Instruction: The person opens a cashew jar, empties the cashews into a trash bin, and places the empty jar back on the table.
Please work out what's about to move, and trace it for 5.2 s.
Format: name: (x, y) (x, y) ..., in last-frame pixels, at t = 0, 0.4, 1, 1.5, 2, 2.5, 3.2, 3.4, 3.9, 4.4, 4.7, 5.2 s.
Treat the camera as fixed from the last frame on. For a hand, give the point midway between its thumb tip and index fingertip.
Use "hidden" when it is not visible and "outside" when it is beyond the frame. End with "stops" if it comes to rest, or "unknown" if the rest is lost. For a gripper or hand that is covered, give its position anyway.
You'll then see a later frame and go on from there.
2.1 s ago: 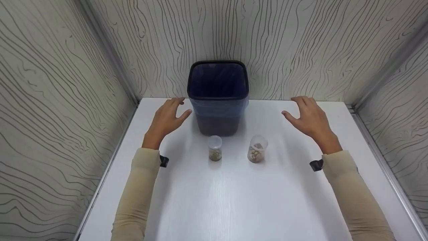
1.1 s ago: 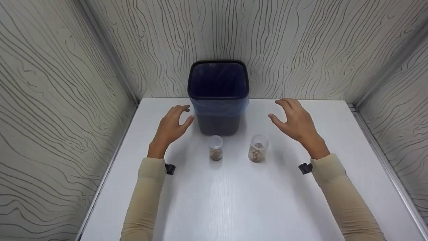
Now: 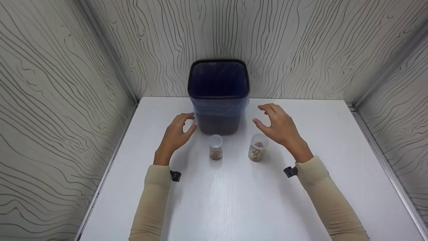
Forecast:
left hand: (201, 125) (203, 128) (208, 133) (210, 137) (211, 140) (213, 143) (216, 147) (217, 147) (219, 147) (223, 149) stops
right hand: (261, 120) (257, 122) (249, 127) (244, 130) (239, 133) (236, 135) (228, 140) (226, 143) (223, 145) (221, 148) stops

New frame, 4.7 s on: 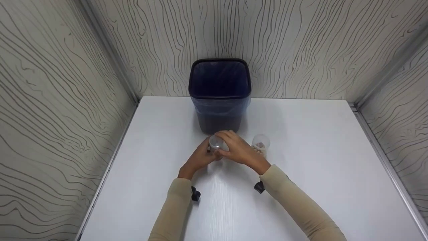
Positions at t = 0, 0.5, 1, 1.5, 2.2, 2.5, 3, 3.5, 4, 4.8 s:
small clear cashew jar: (216, 151) (216, 151) (215, 151) (215, 149) (215, 146) (215, 145) (216, 143) stops
clear round jar lid: (217, 141) (218, 143) (218, 143) (219, 142) (220, 139) (222, 138) stops

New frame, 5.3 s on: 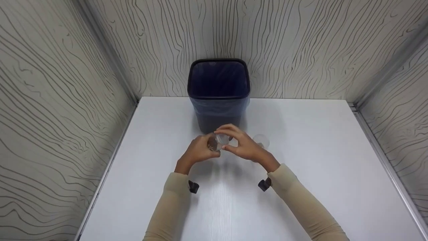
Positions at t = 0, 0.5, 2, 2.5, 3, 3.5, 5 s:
right hand: (223, 146) (224, 144) (225, 140) (226, 141) (227, 143) (227, 138) (227, 138)

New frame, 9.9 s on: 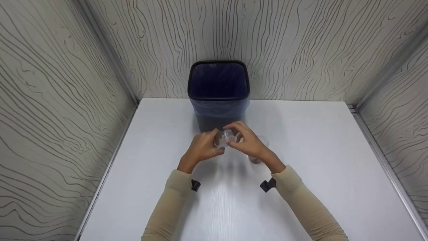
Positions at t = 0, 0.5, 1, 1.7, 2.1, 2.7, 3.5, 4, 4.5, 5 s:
small clear cashew jar: (222, 139) (222, 140) (221, 139) (221, 139) (221, 139) (221, 139) (221, 138) (219, 136) (217, 133) (216, 131)
clear round jar lid: (229, 135) (230, 136) (233, 135) (235, 135) (236, 135) (237, 133) (242, 131) (247, 131) (254, 132) (259, 133)
left hand: (226, 150) (226, 150) (225, 150) (225, 150) (225, 149) (224, 149) (224, 149) (223, 147) (220, 144) (219, 142)
right hand: (231, 141) (232, 144) (235, 143) (236, 141) (238, 140) (243, 137) (244, 136) (250, 136) (255, 138) (261, 138)

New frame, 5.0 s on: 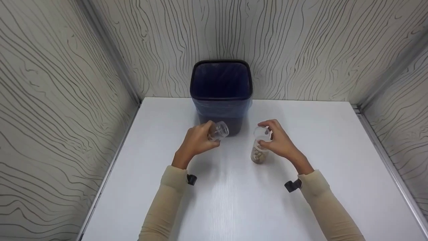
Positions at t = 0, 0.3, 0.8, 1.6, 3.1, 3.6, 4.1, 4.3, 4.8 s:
small clear cashew jar: (218, 131) (217, 131) (216, 128) (216, 126) (214, 123) (212, 121) (210, 118) (209, 117) (207, 113)
clear round jar lid: (262, 133) (265, 134) (270, 134) (280, 135) (285, 146) (284, 152) (283, 157) stops
left hand: (221, 142) (220, 141) (219, 139) (219, 136) (216, 134) (215, 133) (213, 129) (212, 128) (210, 125)
right hand: (263, 139) (266, 139) (272, 139) (282, 141) (287, 152) (286, 156) (285, 161) stops

